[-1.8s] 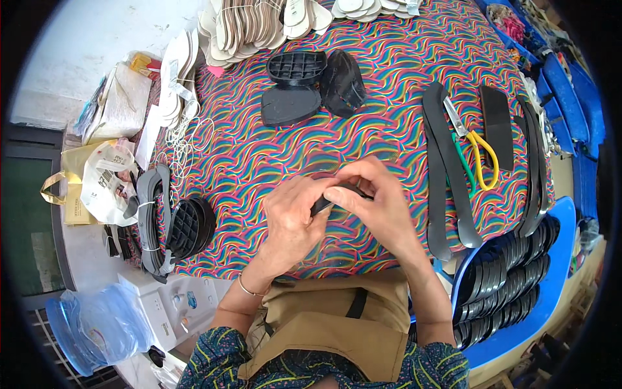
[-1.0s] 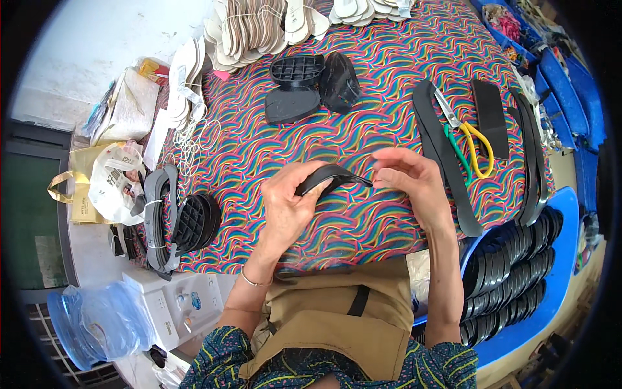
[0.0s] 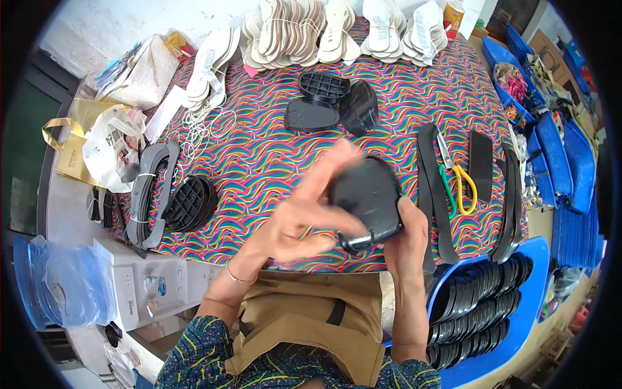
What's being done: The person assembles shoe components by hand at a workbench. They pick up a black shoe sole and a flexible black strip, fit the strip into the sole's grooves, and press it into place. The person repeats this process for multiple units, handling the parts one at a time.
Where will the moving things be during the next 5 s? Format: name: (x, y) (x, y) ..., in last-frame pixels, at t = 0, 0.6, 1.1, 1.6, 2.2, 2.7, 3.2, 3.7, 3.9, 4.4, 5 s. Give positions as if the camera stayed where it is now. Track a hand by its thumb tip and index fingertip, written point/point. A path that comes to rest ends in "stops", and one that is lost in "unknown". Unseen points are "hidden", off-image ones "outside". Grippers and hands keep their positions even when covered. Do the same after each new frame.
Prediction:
black shoe sole with edge strip: (366, 201) (376, 194) (359, 199) (358, 200) (347, 212) (342, 222) (339, 216) (326, 224) (324, 223) (316, 198) (186, 189)
left hand: (325, 226)/(353, 213) (341, 189)/(355, 196) (323, 176)/(339, 189) (322, 172)/(344, 185) (327, 189)/(339, 181) (327, 195)/(333, 203) (324, 200)/(338, 171) (329, 227)/(346, 184) (322, 217)/(341, 182) (279, 170)/(327, 148) (204, 206)/(175, 156)
right hand: (409, 196)/(382, 194) (411, 215)/(395, 194) (400, 209)/(381, 188) (398, 197)/(378, 185) (380, 192)/(380, 215) (374, 196)/(373, 217) (375, 193)/(353, 205) (345, 208)/(339, 221) (349, 201)/(330, 214) (366, 189)/(344, 169) (316, 221)/(311, 216)

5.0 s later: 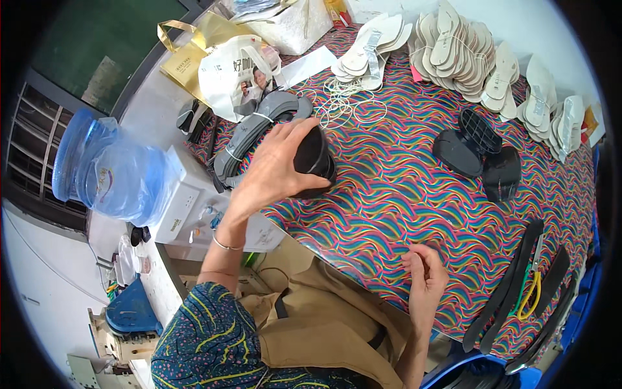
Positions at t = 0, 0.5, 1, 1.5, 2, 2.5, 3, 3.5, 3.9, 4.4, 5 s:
black shoe sole with edge strip: (313, 158) (314, 167) (296, 164) stops
curved gray strip: hidden hidden (264, 122) (261, 117) (323, 178) (453, 288) (456, 274) (449, 253) (431, 268) (455, 267) (538, 214)
flexible black strip: (515, 282) (515, 282) (515, 282) (515, 282) (515, 282) (515, 282) (515, 282) (462, 309) (429, 304) (420, 315) (498, 288)
scissors with green and yellow handles: (531, 280) (531, 280) (531, 280) (531, 280) (531, 280) (531, 280) (541, 267) (498, 326) (485, 307) (493, 335) (495, 371)
left hand: (324, 185)/(319, 120) (325, 191)/(326, 136) (282, 142)/(278, 131) (266, 133)/(261, 123) (309, 217)/(318, 185) (443, 302)/(455, 299) (454, 278)/(464, 283) (445, 263)/(461, 257) (438, 282)/(447, 259) (437, 287)/(447, 263) (536, 233)/(539, 212)
right hand: (416, 256)/(413, 248) (415, 256)/(412, 251) (419, 256)/(414, 251) (419, 255)/(415, 251) (411, 261)/(408, 253) (515, 304)/(522, 299) (530, 298)/(550, 271) (495, 321)/(533, 299) (471, 316)/(501, 300) (477, 339)/(507, 333) (485, 365)/(510, 365)

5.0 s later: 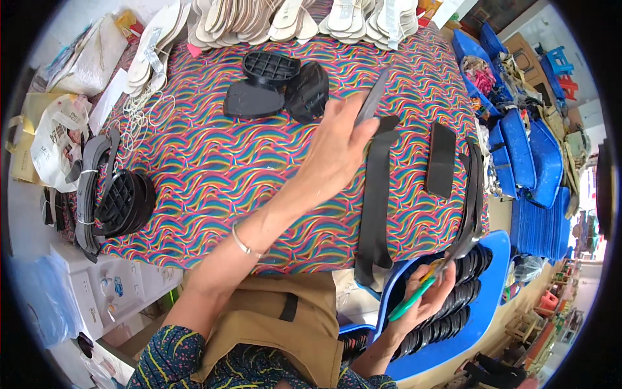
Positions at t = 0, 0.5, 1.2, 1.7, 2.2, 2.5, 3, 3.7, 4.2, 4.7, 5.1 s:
curved gray strip: (367, 109) (319, 200) (320, 235) (283, 227) (286, 223) (274, 232) (270, 246) (147, 172) (362, 201) (393, 175) (394, 167)
scissors with green and yellow handles: (434, 272) (358, 242) (373, 252) (416, 152) (410, 153) stops
left hand: (375, 128)/(370, 107) (317, 216)/(325, 172) (308, 252)/(324, 210) (283, 238)/(296, 199) (287, 236)/(290, 192) (281, 232)/(290, 189) (273, 206)/(293, 209) (88, 132)/(100, 108) (345, 125)/(368, 121) (391, 145)/(397, 120) (391, 154)/(398, 123)
right hand: (416, 274)/(448, 258) (343, 263)/(375, 230) (370, 250)/(395, 215) (414, 156)/(430, 149) (307, 199)/(312, 193) (290, 214)/(291, 212) (300, 233)/(300, 228) (349, 337)/(348, 331) (373, 269)/(396, 247) (403, 217)/(409, 208) (404, 214)/(409, 209)

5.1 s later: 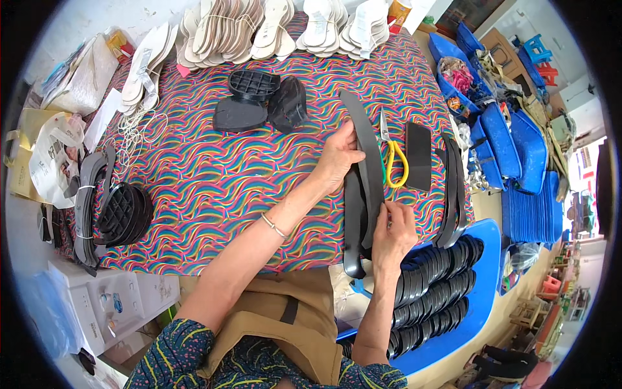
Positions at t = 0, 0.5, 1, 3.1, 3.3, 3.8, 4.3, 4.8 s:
curved gray strip: (371, 165) (362, 170) stops
flexible black strip: (358, 199) (445, 223) (378, 264) (259, 234) (286, 229) (293, 190) (292, 190) (287, 191)
left hand: (367, 154)/(371, 125) (359, 143)/(344, 114) (333, 253)/(357, 226) (257, 198)/(270, 193) (278, 199)/(285, 201) (253, 104)/(253, 88) (270, 98)/(267, 88) (269, 101)/(266, 91)
right hand: (386, 209)/(390, 203) (452, 257)/(458, 239) (364, 259)/(378, 252) (270, 185)/(274, 175) (298, 154)/(287, 153) (309, 119)/(319, 111) (303, 120)/(308, 123) (307, 119)/(313, 124)

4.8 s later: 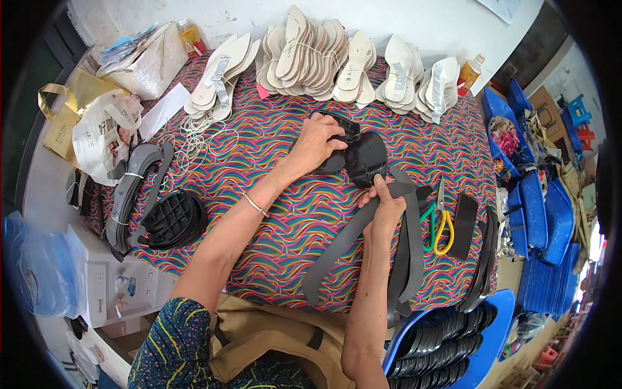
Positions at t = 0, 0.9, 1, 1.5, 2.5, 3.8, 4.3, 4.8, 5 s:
black shoe sole: (366, 159) (348, 214) (337, 242) (327, 272) (294, 286) (292, 271) (291, 273) (286, 273) (292, 281)
flexible black strip: (345, 238) (359, 283) (360, 300) (346, 325) (346, 334) (364, 296) (366, 279) (367, 291) (354, 295)
left hand: (343, 147)/(342, 136) (321, 116)/(323, 102) (320, 109)/(322, 99) (295, 84)/(301, 75) (281, 262)/(291, 250) (301, 266)/(305, 245) (305, 269)/(310, 245) (295, 274)/(298, 256) (301, 277)/(302, 246)
right hand: (378, 175)/(382, 181) (373, 235)/(376, 237) (367, 259)/(369, 259) (349, 298)/(340, 280) (339, 308)/(326, 289) (359, 282)/(363, 273) (364, 242)/(364, 239) (370, 282)/(365, 276) (355, 275)/(354, 272)

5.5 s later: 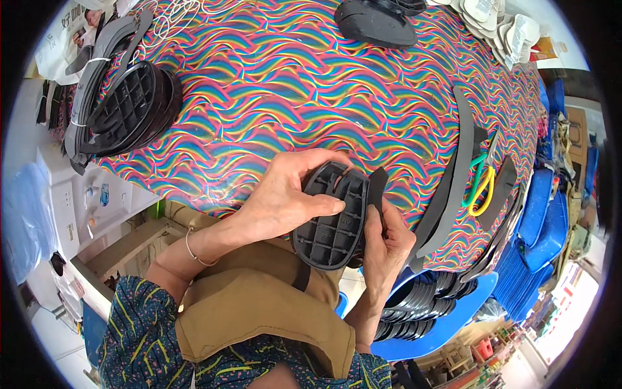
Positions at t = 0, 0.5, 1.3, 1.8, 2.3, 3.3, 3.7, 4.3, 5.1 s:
black shoe sole: (330, 216) (334, 213) (340, 194) (341, 196) (342, 203) (310, 219) (294, 217) (276, 205) (304, 231)
flexible black strip: (372, 209) (372, 211) (378, 208) (382, 214) (376, 228) (323, 230) (301, 220) (277, 206) (325, 249)
left hand: (340, 210)/(352, 172) (342, 206)/(355, 174) (353, 177)/(362, 147) (350, 171)/(358, 141) (342, 179)/(344, 150) (313, 230)/(295, 196) (268, 215)/(270, 164) (233, 197)/(251, 152) (306, 254)/(325, 210)
right hand: (371, 209)/(376, 190) (371, 210)/(374, 186) (374, 231)/(371, 215) (366, 248)/(360, 240) (360, 252)/(368, 232) (334, 246)/(344, 223) (322, 245)/(344, 224) (309, 245)/(327, 223) (321, 258)/(363, 222)

